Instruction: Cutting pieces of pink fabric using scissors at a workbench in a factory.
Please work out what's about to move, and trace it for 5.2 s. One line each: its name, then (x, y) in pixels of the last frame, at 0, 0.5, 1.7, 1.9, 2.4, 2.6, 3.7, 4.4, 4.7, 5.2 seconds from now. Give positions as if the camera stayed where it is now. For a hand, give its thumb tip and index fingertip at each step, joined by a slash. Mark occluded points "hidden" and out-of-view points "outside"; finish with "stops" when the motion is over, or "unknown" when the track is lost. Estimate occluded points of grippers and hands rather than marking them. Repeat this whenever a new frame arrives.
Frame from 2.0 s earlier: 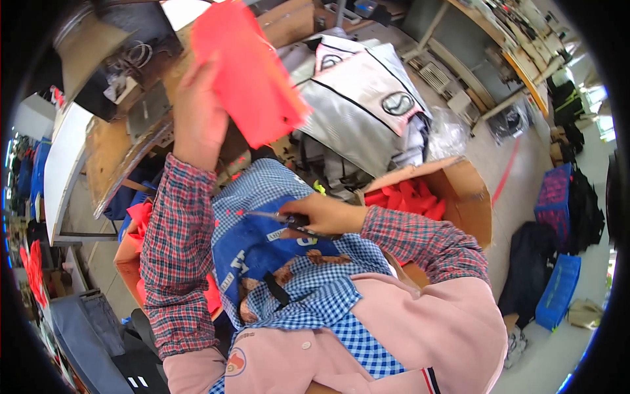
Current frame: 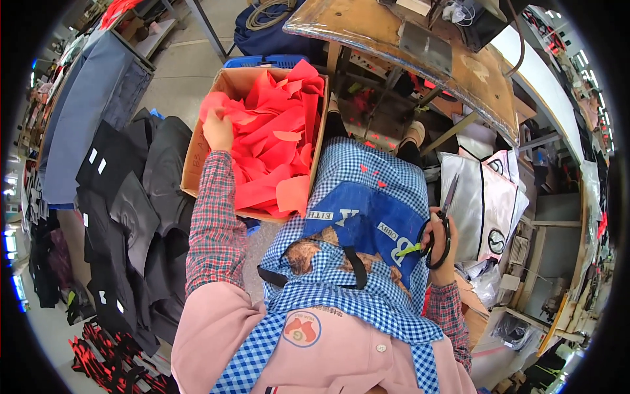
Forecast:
black-handled scissors: (442, 219) (433, 212) (427, 168) (424, 167) (447, 185) (454, 198) (450, 209) (454, 206) stops
pink fabric piece with black mark: hidden hidden (398, 165) (381, 180) (374, 185) (382, 192) (389, 194) (394, 196) stops
left hand: (225, 115)/(220, 111) (216, 99)/(219, 94) (396, 200)/(403, 163) (398, 195)/(395, 162) (379, 192)/(379, 176) (379, 205)/(387, 189) (383, 201)/(388, 188) (386, 200)/(391, 187) (391, 199)/(395, 186) (392, 198)/(397, 184)
right hand: (436, 216)/(431, 209) (423, 211)/(419, 203) (404, 161)/(411, 149) (412, 161)/(407, 152) (437, 203)/(447, 174) (444, 219)/(456, 182) (444, 225)/(449, 205) (446, 223)/(455, 205) (448, 225)/(452, 195) (451, 222)/(456, 202)

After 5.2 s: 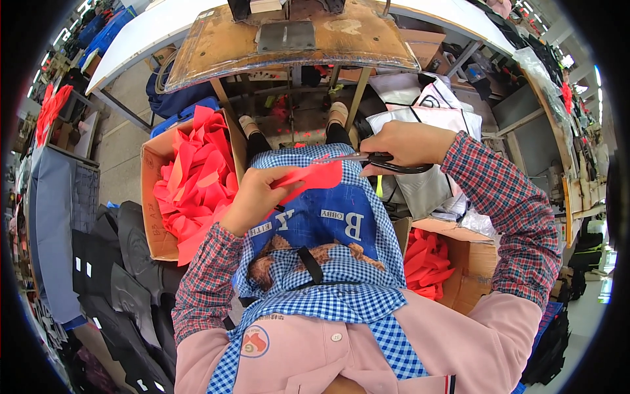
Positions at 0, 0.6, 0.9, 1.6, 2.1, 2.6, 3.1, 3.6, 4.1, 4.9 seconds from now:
black-handled scissors: (368, 158) (404, 114) (423, 121) (420, 127) (418, 130) (412, 144) (374, 184) (371, 185) (369, 187) (336, 145)
pink fabric piece with black mark: (305, 178) (314, 93) (314, 53) (307, 46) (304, 43) (304, 39) (340, 48) hidden hidden hidden
left hand: (301, 185)/(302, 171) (311, 85)/(306, 76) (307, 37)/(306, 32) (298, 28)/(296, 23) (296, 25)/(295, 21) (297, 20)/(296, 16) (339, 31)/(337, 25) (395, 206)/(409, 174) (179, 178)/(169, 171) (276, 197)/(289, 195)
right hand: (368, 178)/(369, 156) (389, 123)/(392, 105) (412, 125)/(417, 113) (409, 132)/(415, 118) (408, 137)/(413, 122) (401, 149)/(407, 133) (364, 197)/(369, 178) (344, 215)/(340, 200) (352, 185)/(351, 180) (320, 165)/(316, 135)

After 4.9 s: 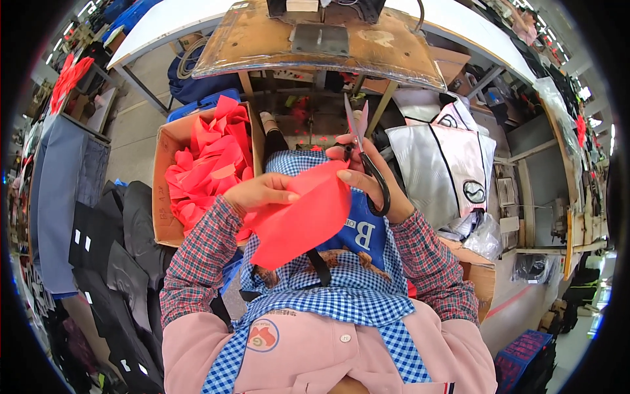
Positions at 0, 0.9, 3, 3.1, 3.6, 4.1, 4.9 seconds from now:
black-handled scissors: (361, 154) (366, 184) (385, 180) (386, 177) (400, 162) (436, 138) (437, 147)
pink fabric piece: (300, 214) (313, 218) (326, 197) (329, 190) (340, 177) (352, 70) (339, 48)
left hand: (294, 197)/(307, 197) (316, 213)/(315, 208) (319, 201)/(315, 192) (321, 195)/(317, 185) (334, 180)/(327, 172) (349, 54)/(347, 49) (337, 29)/(330, 25)
right hand: (344, 171)/(342, 142) (353, 200)/(351, 170) (380, 201)/(384, 182) (382, 198)/(386, 179) (393, 179)/(397, 160) (421, 146)/(427, 133) (426, 152)/(431, 139)

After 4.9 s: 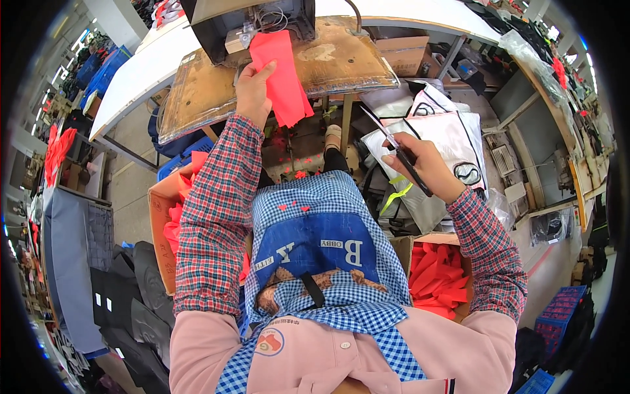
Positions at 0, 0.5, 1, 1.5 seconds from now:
black-handled scissors: (397, 150) (395, 156) (366, 197) (321, 230)
pink fabric piece: (282, 79) (281, 74) (280, 91) (447, 284)
left hand: (273, 61)/(267, 58) (273, 56)/(268, 54) (272, 73)/(268, 68) (428, 258)/(442, 218)
right hand: (386, 159)/(390, 144) (385, 167)/(389, 149) (358, 215)/(362, 195) (336, 251)/(329, 235)

